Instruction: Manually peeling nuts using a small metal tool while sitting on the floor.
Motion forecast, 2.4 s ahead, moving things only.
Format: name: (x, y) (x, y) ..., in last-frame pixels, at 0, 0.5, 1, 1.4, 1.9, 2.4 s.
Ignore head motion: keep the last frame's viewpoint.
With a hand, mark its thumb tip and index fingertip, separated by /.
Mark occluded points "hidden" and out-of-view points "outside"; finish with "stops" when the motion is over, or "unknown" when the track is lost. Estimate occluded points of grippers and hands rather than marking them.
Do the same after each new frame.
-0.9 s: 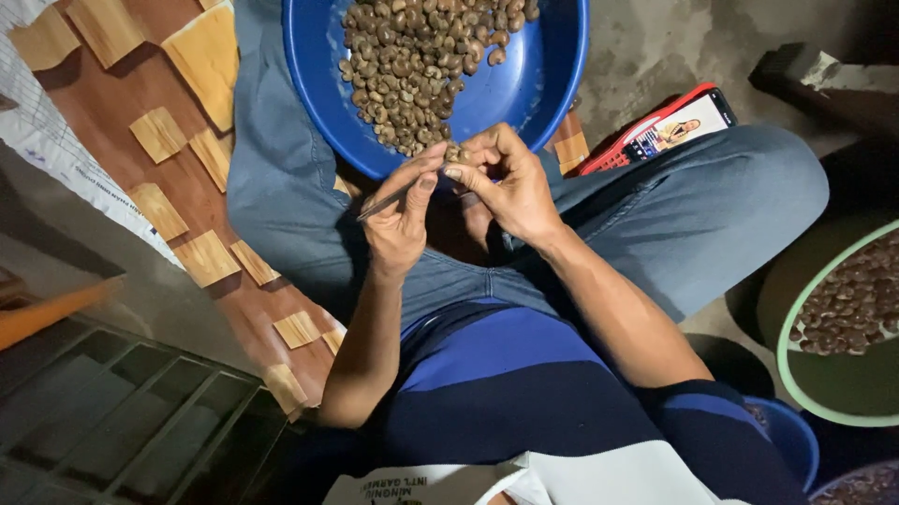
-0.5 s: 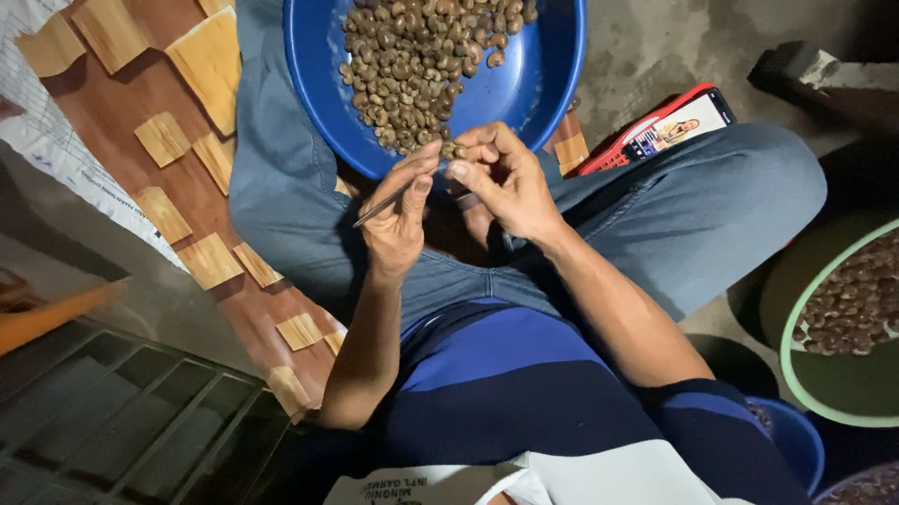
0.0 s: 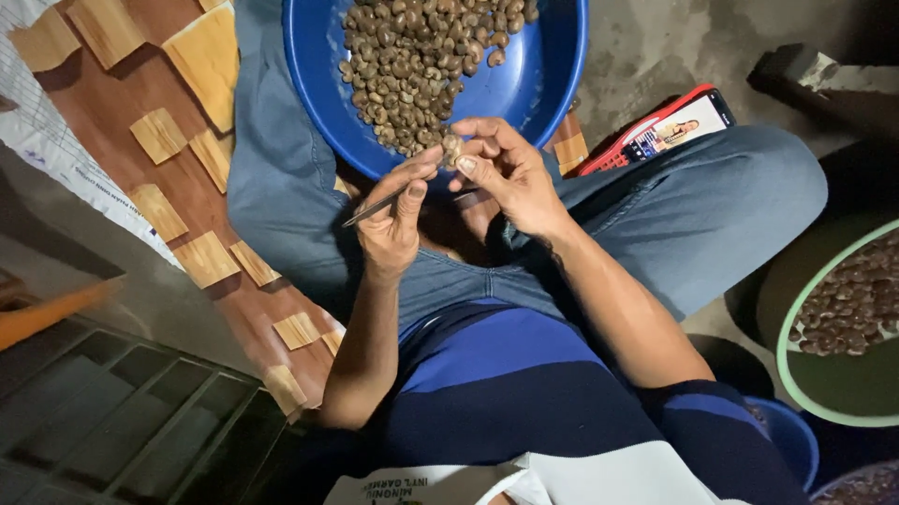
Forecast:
small metal peeling knife: (378, 206) (384, 206) (378, 204) (379, 197) (391, 176) (409, 186)
brown cashew nut: (451, 147) (451, 154) (449, 162) (452, 165) outside hidden
right hand: (465, 158)/(460, 127) (460, 170)/(455, 134) (444, 181)/(447, 144) (448, 180)/(453, 147) outside (699, 239)/(713, 239)

